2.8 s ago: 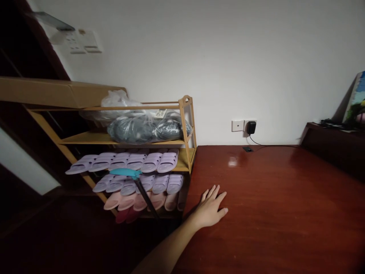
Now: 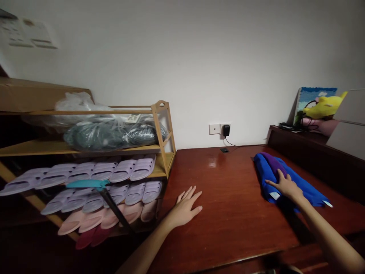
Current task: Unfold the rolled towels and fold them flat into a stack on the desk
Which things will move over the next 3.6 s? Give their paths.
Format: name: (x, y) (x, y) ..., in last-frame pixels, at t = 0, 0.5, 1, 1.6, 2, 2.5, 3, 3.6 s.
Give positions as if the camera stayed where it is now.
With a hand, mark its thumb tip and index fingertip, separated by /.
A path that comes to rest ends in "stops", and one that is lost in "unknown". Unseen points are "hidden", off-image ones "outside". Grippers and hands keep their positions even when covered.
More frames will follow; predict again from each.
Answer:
blue towel with white tag: (303, 187) (293, 178) (295, 168) (214, 214) (219, 217) (222, 218) (216, 223) (240, 218)
rolled blue towel: (266, 177) (264, 174) (264, 174) (264, 174) (263, 172) (273, 162) (273, 165) (273, 165)
rolled purple towel: (279, 169) (281, 176) (281, 176) (281, 176) (280, 173) (289, 163) stops
right hand: (267, 177)/(278, 170) (295, 187)/(304, 184) (289, 169)/(296, 170) (238, 243)/(229, 214) (263, 188)/(265, 177) (271, 172)/(271, 165) (224, 225)/(222, 225) (251, 205)/(255, 209)

